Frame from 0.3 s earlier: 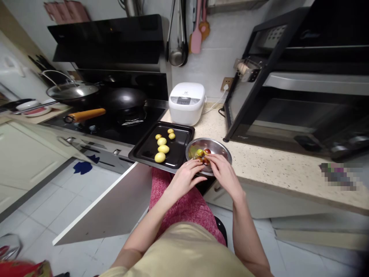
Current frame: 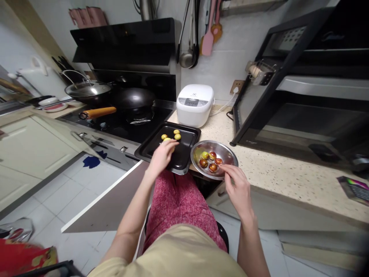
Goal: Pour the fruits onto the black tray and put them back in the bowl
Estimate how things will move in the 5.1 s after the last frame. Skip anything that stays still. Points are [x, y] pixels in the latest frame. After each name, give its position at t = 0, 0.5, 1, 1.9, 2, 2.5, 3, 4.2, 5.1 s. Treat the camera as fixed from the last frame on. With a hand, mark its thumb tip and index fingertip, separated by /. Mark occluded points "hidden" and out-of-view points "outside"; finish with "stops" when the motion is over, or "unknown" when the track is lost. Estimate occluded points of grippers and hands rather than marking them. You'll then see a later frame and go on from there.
small yellow-brown jujube: [164, 137] [164, 135] [163, 135] [215, 168] [215, 168] [210, 167] stops
small yellow-green jujube: [178, 136] [178, 136] [178, 136] [178, 136] [178, 136] [178, 136] [178, 136] [181, 135] [211, 160]
left hand: [173, 147]/[180, 144] [162, 140]/[169, 138] [162, 137]/[168, 135] [210, 177]/[212, 168] [209, 178]/[209, 171] [209, 178]/[208, 174] [204, 172]/[205, 169] [181, 139]/[183, 136] [210, 162]/[214, 162]
right hand: [226, 172]/[218, 168] [226, 174]/[218, 170] [227, 176]/[219, 172] [211, 169]/[211, 163] [209, 169]/[209, 163] [207, 171]/[204, 163] [220, 172]/[217, 169] [228, 181]/[223, 179] [228, 183]/[221, 180]

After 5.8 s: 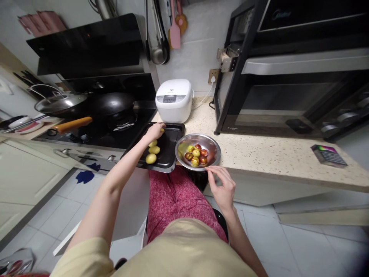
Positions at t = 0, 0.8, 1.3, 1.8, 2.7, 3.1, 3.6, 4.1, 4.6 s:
small yellow jujube: [162, 129] [182, 140] [203, 164] [202, 160] [200, 162] stops
large yellow oval fruit: [151, 158] [151, 158] [151, 158] [151, 158] [151, 158] [151, 158] [153, 158] [160, 154] [189, 150]
left hand: [164, 132]/[167, 129] [186, 145]/[188, 138] [202, 169]/[207, 159] [197, 173]/[199, 166] [197, 172]/[200, 168] [171, 156]/[171, 151] [158, 160]/[152, 157] [165, 158]/[162, 150] [191, 156]/[194, 146]
right hand: [210, 172]/[205, 171] [208, 170]/[203, 169] [201, 167]/[203, 158] [200, 162]/[199, 157] [199, 167]/[194, 166] [197, 171]/[194, 165] [198, 171]/[196, 166] [199, 172]/[195, 167] [201, 173]/[197, 168]

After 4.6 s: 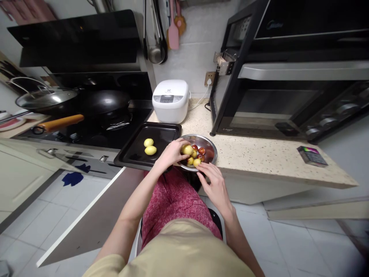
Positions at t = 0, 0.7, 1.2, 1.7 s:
left hand: [188, 156]/[191, 146] [187, 155]/[190, 144] [187, 155]/[190, 143] [158, 151]/[156, 144]

